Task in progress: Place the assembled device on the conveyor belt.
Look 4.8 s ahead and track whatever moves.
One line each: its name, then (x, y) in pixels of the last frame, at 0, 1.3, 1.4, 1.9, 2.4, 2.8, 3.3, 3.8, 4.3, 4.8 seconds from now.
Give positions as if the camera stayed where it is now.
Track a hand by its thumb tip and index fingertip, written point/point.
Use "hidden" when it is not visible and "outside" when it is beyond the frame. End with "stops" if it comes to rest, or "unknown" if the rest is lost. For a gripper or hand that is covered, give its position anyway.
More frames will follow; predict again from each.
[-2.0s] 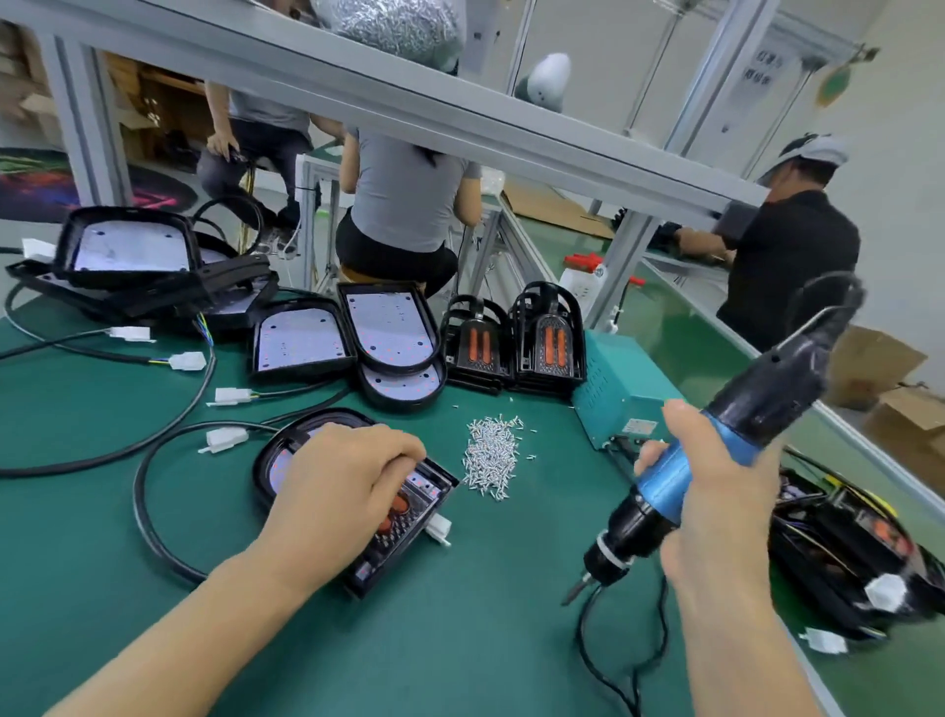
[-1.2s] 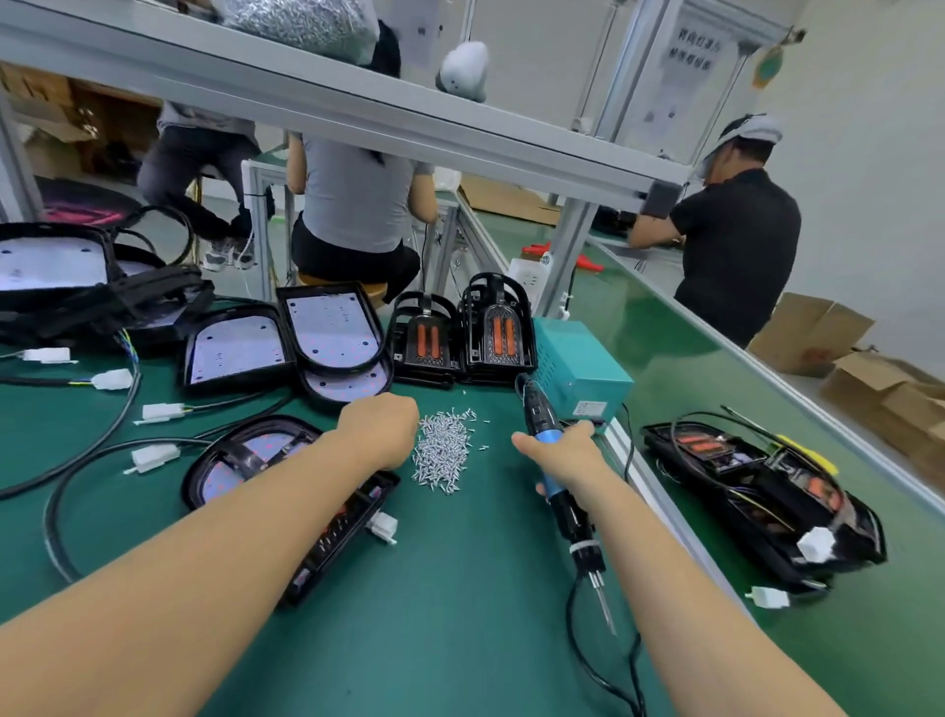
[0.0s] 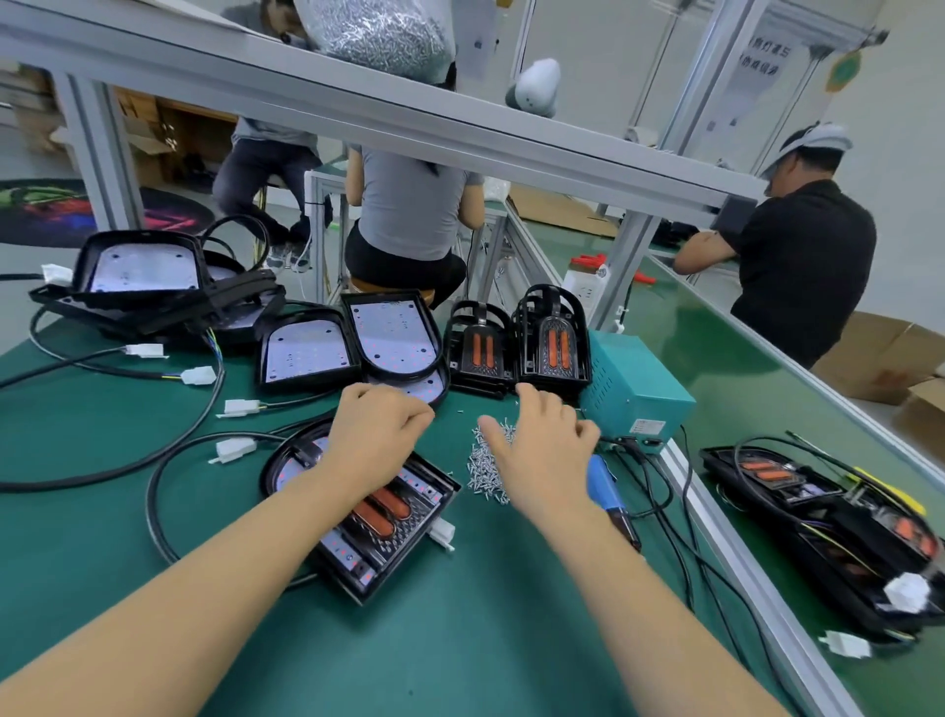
assembled black lamp with orange strips: (366, 506) (358, 506) (359, 506) (373, 495) (416, 438) (512, 394) (680, 367) (799, 396) (810, 401) (791, 429)
left hand: (421, 404)/(414, 430) (325, 496)/(267, 477) (331, 510)/(287, 482) (345, 529)/(336, 464) (383, 451)/(352, 385) (462, 393)/(449, 331) (622, 360)/(613, 301) (754, 392)/(724, 345) (737, 452)/(732, 394) (733, 493)/(754, 438)
right hand: (484, 409)/(522, 378) (373, 507)/(422, 477) (375, 509)/(424, 475) (390, 496)/(418, 472) (452, 457)/(453, 423) (540, 424)/(549, 390) (697, 403)/(714, 376) (829, 425)/(832, 405) (839, 413)/(856, 416) (828, 439)/(853, 445)

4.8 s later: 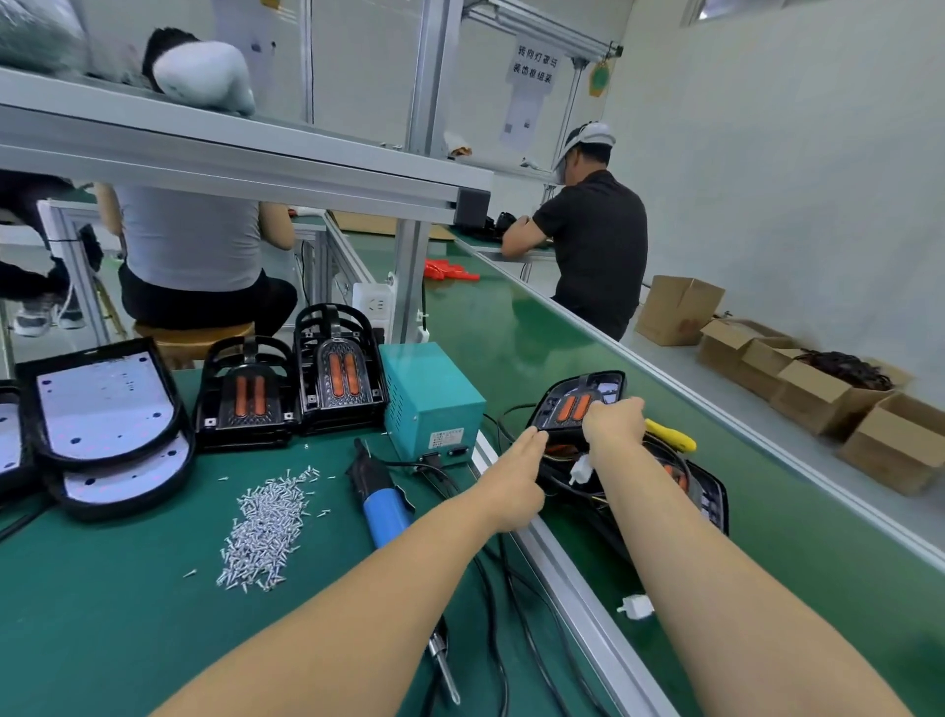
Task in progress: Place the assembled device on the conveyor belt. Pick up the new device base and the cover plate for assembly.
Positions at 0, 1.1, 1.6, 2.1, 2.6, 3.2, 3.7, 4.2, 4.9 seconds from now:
assembled black lamp with orange strips: (576, 405) (554, 426) stops
left hand: (526, 488)/(540, 425) (517, 502)/(536, 449) (382, 507)/(426, 445) (142, 549)/(189, 435) (23, 552)/(51, 468) (77, 453)/(96, 444) outside outside outside
right hand: (604, 408)/(625, 407) (561, 404)/(576, 414) (402, 373)/(420, 374) (193, 432)/(228, 405) (83, 472)/(121, 424) (90, 467)/(105, 454) (85, 462)/(104, 446) (56, 463)/(83, 441) outside

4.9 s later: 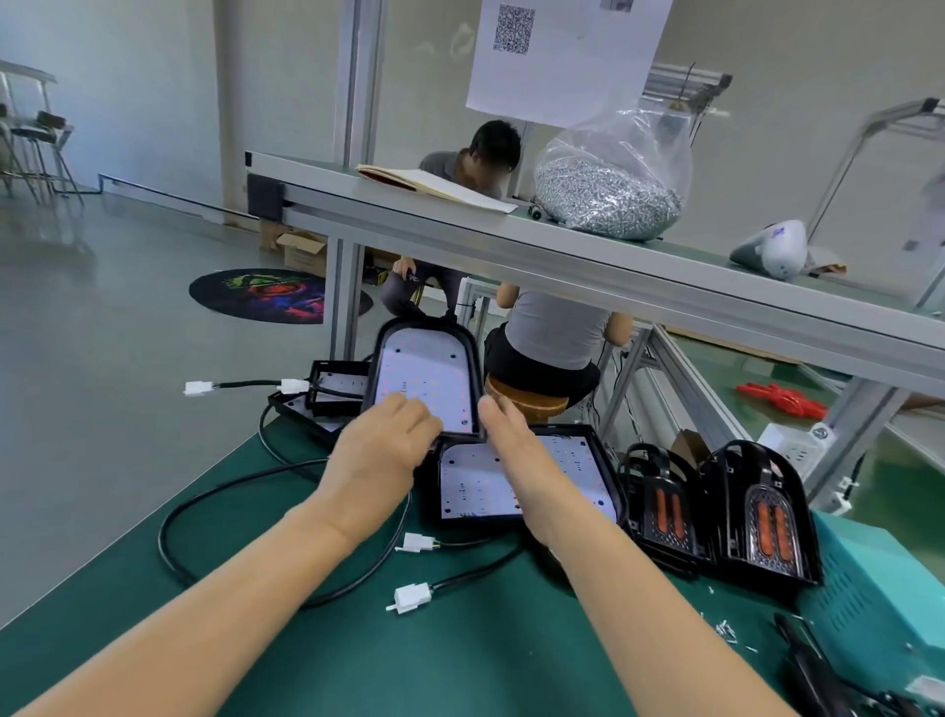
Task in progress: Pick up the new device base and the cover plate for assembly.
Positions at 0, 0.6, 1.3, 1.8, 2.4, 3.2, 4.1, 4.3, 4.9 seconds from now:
black lamp base with white LED board: (425, 380) (534, 463) (541, 663) (551, 714) outside outside outside outside outside
black cover plate with orange strips: (765, 520) (765, 520) (765, 520) (765, 520) (765, 520) (768, 510) (594, 706) (590, 716) outside
left hand: (386, 445)/(420, 439) (387, 440)/(394, 387) (457, 517)/(453, 459) (490, 591)/(459, 525) (471, 595)/(463, 619) (469, 595)/(458, 619) (483, 558)/(476, 580) (490, 590)/(494, 590) (494, 611)/(496, 587)
right hand: (479, 394)/(490, 389) (544, 479)/(537, 472) (560, 637)/(550, 594) (565, 664)/(555, 627) (602, 601)/(601, 621) (742, 552)/(743, 565) outside outside (602, 646)/(594, 599)

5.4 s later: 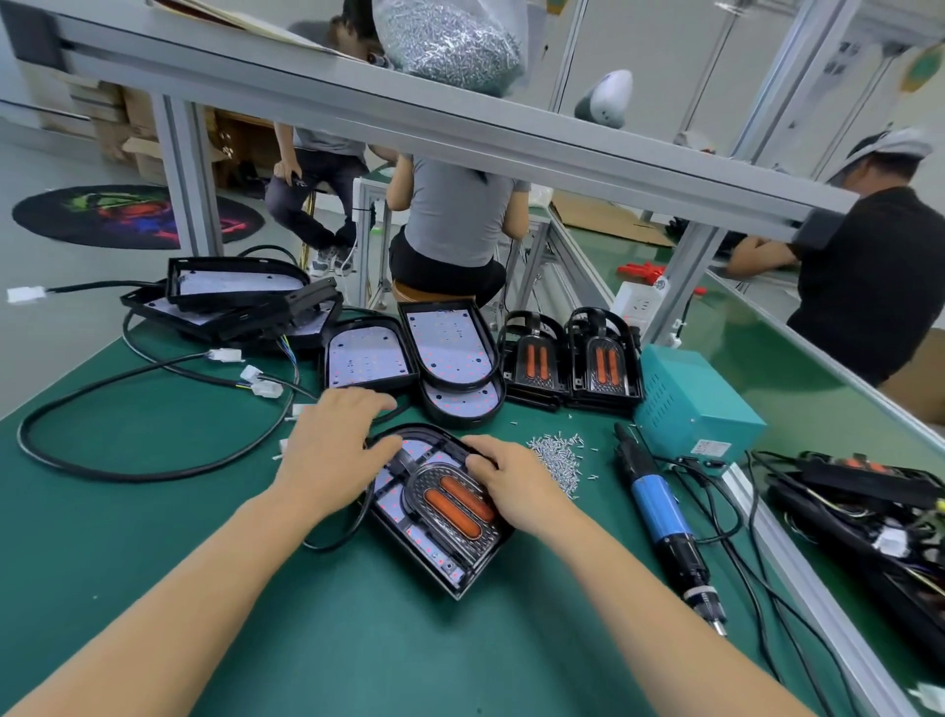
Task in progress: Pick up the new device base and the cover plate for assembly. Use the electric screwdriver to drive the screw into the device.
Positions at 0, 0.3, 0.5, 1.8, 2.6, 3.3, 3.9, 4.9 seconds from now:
blue and black electric screwdriver: (659, 507) (659, 507) (659, 505) (660, 461) (699, 431) (737, 440) (742, 416) (658, 375)
left hand: (396, 433)/(392, 399) (417, 426)/(421, 405) (507, 420)/(513, 420) (510, 456)/(516, 457) (519, 450)/(528, 452) (526, 463)/(526, 470) (458, 441)/(466, 434) (439, 457)/(454, 451)
right hand: (469, 453)/(454, 435) (623, 460)/(628, 445) (655, 517)/(681, 513) (611, 474)/(624, 463) (644, 421)/(656, 394) (671, 419)/(704, 393) (712, 367)/(749, 359) (641, 325)/(669, 304)

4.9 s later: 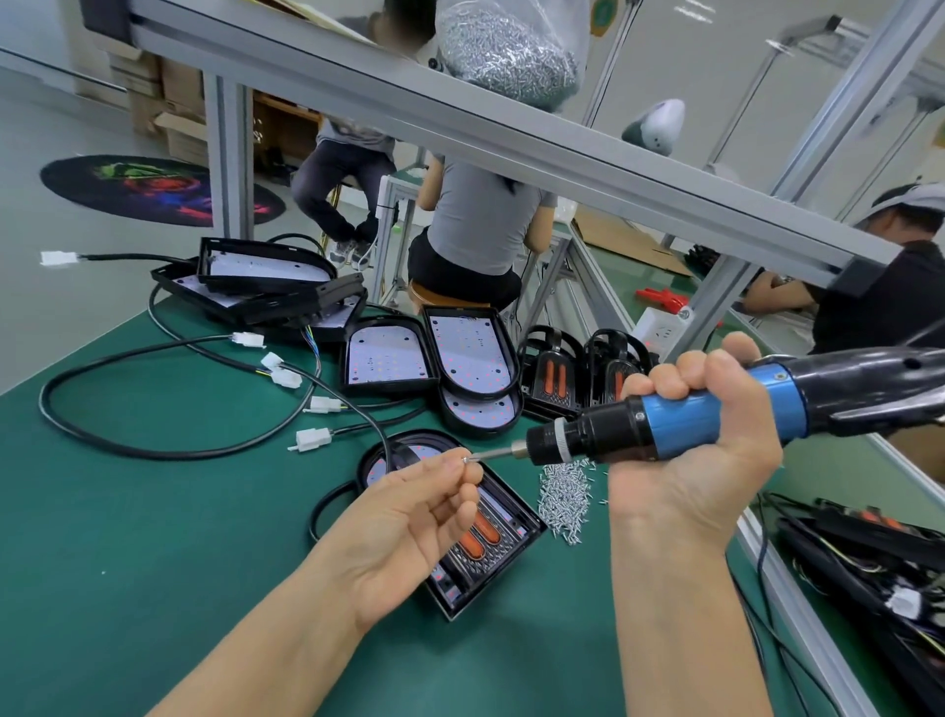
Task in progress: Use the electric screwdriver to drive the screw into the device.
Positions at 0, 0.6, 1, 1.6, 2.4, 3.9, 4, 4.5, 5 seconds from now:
blue and black electric screwdriver: (716, 414) (706, 419) (689, 421) (625, 405) (569, 396) (546, 384) (540, 390) (528, 393) (691, 435)
black lamp base with white LED board: (465, 532) (465, 532) (465, 532) (447, 522) (450, 533) (452, 534) stops
black cover plate with orange strips: (475, 535) (475, 535) (475, 535) (456, 519) (459, 524) (461, 525) stops
small silver screw: (474, 458) (479, 453) (467, 447) (461, 449) (434, 466) (430, 467) (434, 466) hidden hidden
left hand: (465, 468)/(480, 463) (469, 465)/(478, 457) (465, 459)/(455, 417) (419, 444)/(382, 451) (405, 447)/(383, 450) (409, 449)/(385, 455) (409, 448)/(387, 455) (415, 443)/(386, 459) (419, 435)/(379, 458)
right hand: (694, 360)/(724, 341) (681, 370)/(712, 349) (670, 376)/(703, 360) (596, 366)/(628, 351) (539, 365)/(566, 345) (497, 375)/(528, 348) (493, 376)/(523, 354) (483, 385)/(509, 367) (671, 394)/(713, 381)

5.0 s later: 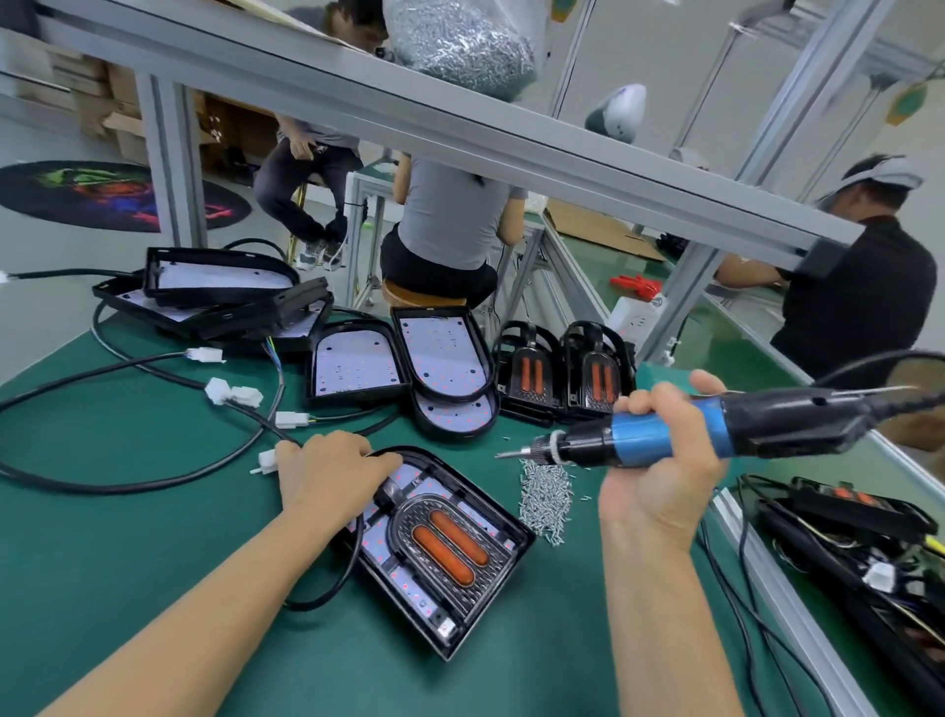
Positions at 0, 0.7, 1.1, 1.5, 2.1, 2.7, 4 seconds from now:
blue and black electric screwdriver: (667, 433) (781, 550) (782, 552) (777, 554) (765, 553) (771, 554) (803, 514)
black cover plate with orange strips: (443, 543) (482, 561) stops
left hand: (392, 446)/(350, 473) (517, 485)/(519, 490) (505, 480)/(514, 493) (501, 477)/(513, 485) (506, 484)/(512, 478) (507, 482)/(515, 473) (512, 469)/(516, 450)
right hand: (645, 392)/(687, 376) (761, 500)/(813, 493) (761, 502)/(811, 494) (753, 505)/(804, 496) (740, 515)/(754, 489) (743, 506)/(792, 494) (786, 462)/(828, 451)

